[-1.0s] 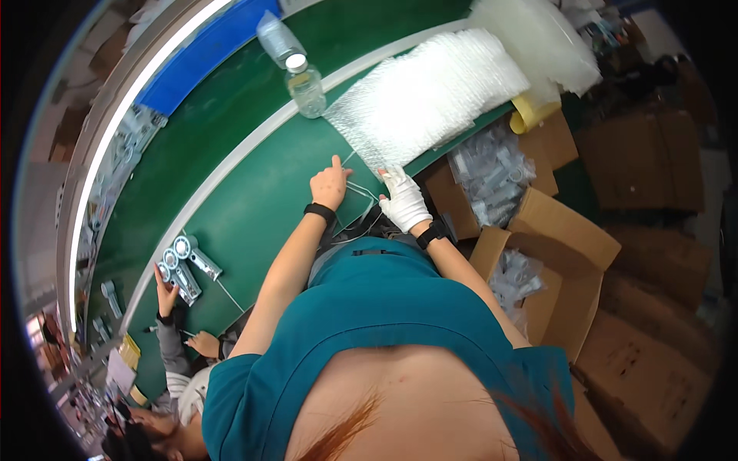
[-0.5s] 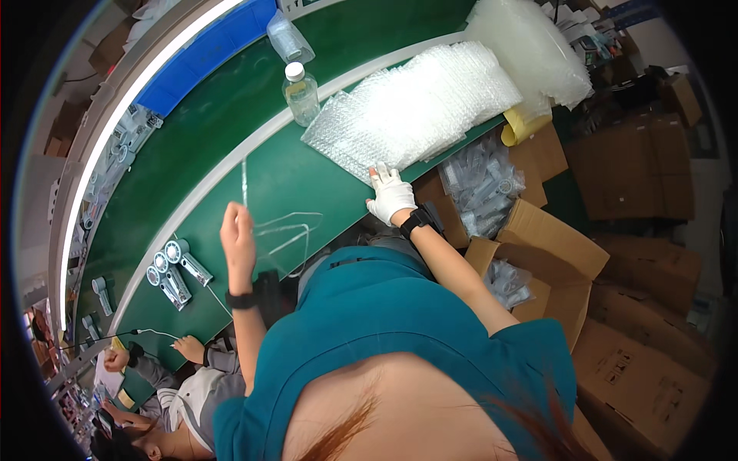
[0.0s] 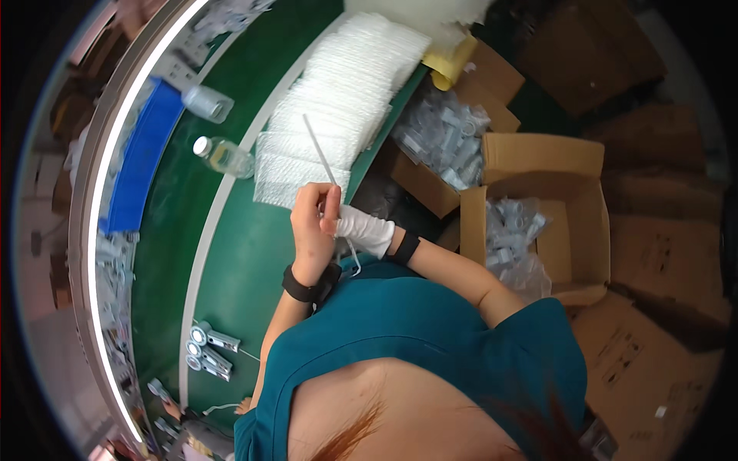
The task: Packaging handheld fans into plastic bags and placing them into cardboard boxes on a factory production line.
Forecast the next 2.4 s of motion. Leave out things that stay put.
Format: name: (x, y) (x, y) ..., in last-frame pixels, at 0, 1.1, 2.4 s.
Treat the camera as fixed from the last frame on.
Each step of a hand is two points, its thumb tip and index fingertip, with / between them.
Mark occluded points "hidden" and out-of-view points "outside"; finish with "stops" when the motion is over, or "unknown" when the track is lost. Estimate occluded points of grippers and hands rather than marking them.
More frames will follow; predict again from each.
stack of bubble wrap bags: (334, 106) (334, 108) (313, 158)
left hand: (338, 196)/(331, 197) (321, 196)/(295, 182) (321, 222)/(276, 219)
right hand: (332, 217)/(308, 208) (372, 67)/(376, 49) (322, 180)/(303, 151)

